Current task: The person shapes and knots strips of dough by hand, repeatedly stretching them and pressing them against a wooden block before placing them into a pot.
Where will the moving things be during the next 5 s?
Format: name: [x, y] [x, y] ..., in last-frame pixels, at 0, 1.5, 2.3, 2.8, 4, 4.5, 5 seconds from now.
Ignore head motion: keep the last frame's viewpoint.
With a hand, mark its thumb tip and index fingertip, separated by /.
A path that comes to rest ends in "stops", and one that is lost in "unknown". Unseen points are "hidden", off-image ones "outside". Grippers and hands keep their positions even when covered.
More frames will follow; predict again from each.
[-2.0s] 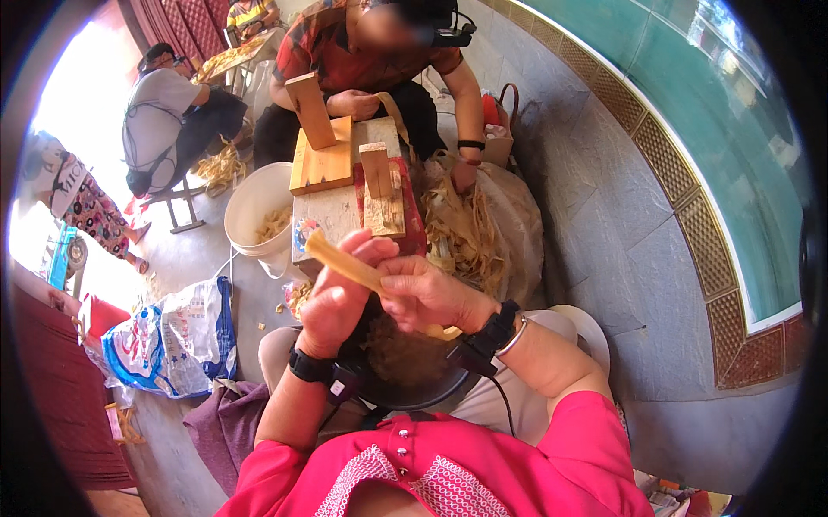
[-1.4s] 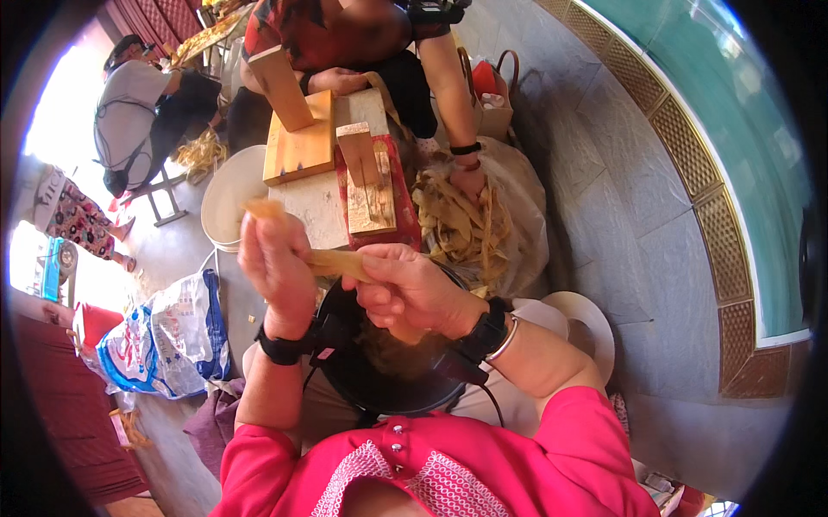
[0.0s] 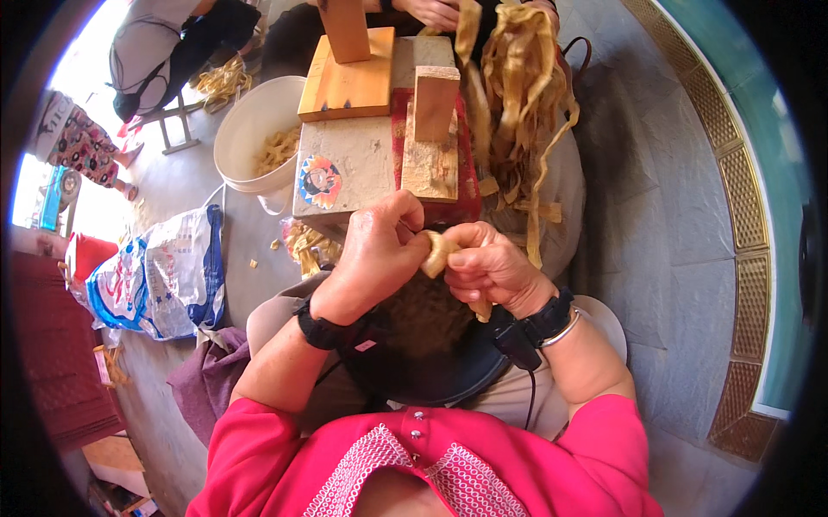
pale yellow dough strip: [439, 252] [447, 272] [429, 154] [435, 252] [433, 244] [434, 235] [443, 227]
left hand: [421, 233]/[410, 231] [433, 283]/[420, 284] [412, 161]/[403, 156] [406, 189]/[429, 217] [418, 232]/[424, 228] [418, 223]/[413, 223] [426, 215]/[410, 237]
right hand: [449, 252]/[435, 253] [459, 267]/[468, 272] [451, 148]/[457, 159] [416, 209]/[405, 234] [434, 222]/[443, 245] [453, 233]/[440, 236] [453, 211]/[441, 217]

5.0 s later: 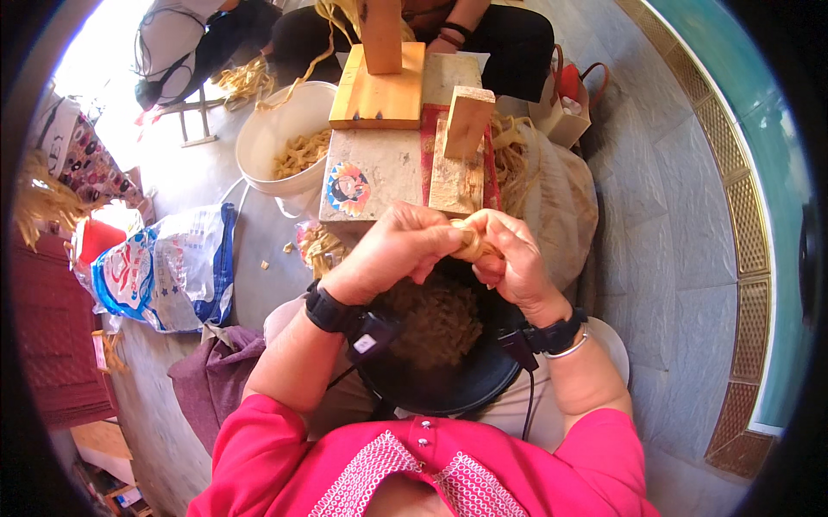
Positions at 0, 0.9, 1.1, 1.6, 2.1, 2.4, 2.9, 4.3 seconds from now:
pale yellow dough strip: [470, 242] [471, 238] [464, 171] [450, 230] [410, 236] [449, 232] [464, 225] [470, 248]
left hand: [455, 229]/[438, 249] [445, 244]/[435, 246] [446, 177]/[434, 179] [466, 225]/[458, 237] [337, 169]/[375, 180] [466, 231]/[474, 210] [439, 238]/[444, 232] [459, 240]/[439, 267]
right hand: [480, 227]/[468, 231] [490, 233]/[492, 244] [485, 172]/[487, 181] [457, 206]/[457, 233] [452, 240]/[428, 263] [448, 243]/[448, 227] [452, 231]/[444, 243] [485, 249]/[477, 239]

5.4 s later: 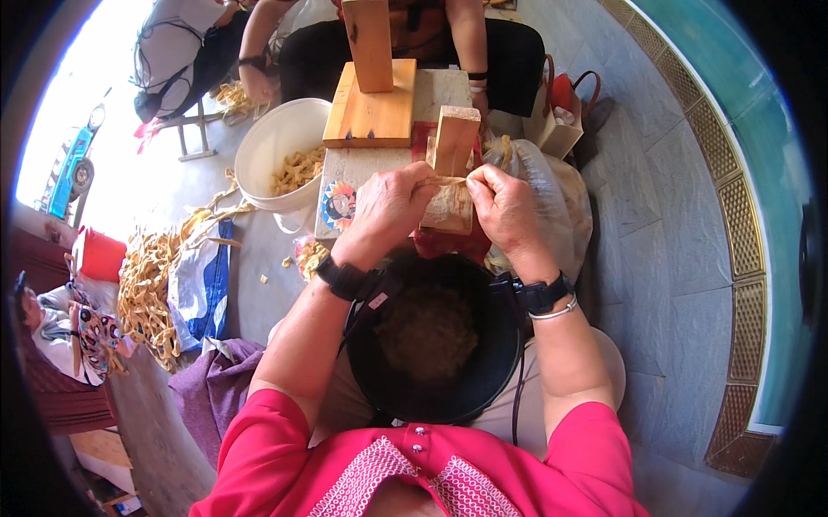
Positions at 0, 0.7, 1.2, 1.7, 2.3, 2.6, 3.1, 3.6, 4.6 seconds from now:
pale yellow dough strip: [452, 181] [432, 256] [441, 254] [445, 265] [480, 266] [466, 240] [471, 256] [462, 276] [450, 239]
left hand: [435, 189]/[427, 188] [410, 202]/[437, 228] [421, 236]/[436, 218] [429, 258]/[440, 251] [457, 248]/[447, 243] [460, 264]/[444, 257] [433, 248]/[404, 284] [449, 288]/[435, 284] [448, 226]/[464, 227]
right hand: [471, 181]/[474, 187] [435, 241]/[420, 255] [435, 272]/[423, 250] [457, 246]/[457, 274] [497, 261]/[478, 251] [482, 244]/[472, 236] [499, 256]/[499, 261] [472, 272]/[480, 277] [446, 228]/[441, 252]

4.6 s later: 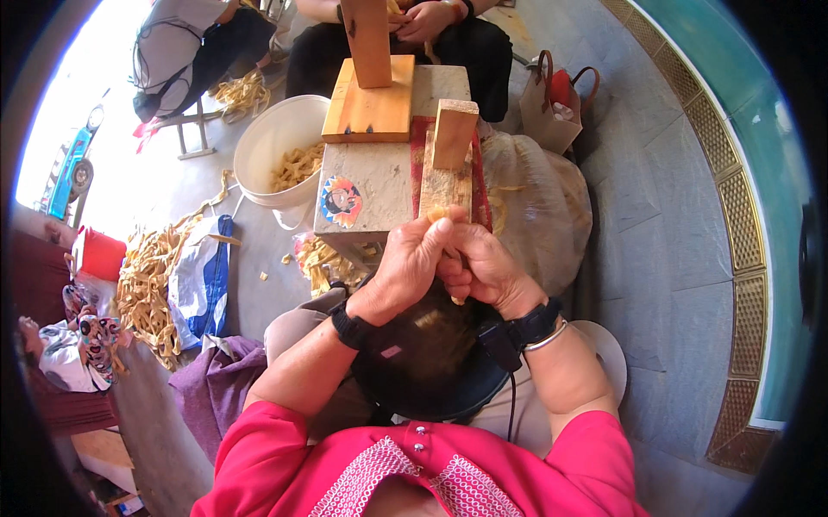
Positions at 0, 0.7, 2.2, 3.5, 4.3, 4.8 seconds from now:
pale yellow dough strip: [449, 233] [444, 244] [458, 262] [455, 182] [443, 243] [397, 248]
left hand: [447, 219]/[463, 221] [442, 240]/[458, 216] [434, 251]/[428, 244] [432, 191]/[426, 177] [446, 222]/[458, 217] [300, 207]/[347, 216]
right hand: [445, 222]/[440, 246] [432, 257]/[437, 234] [482, 273]/[464, 253] [479, 185]/[483, 188] [447, 221]/[439, 240] [463, 278]/[434, 276]

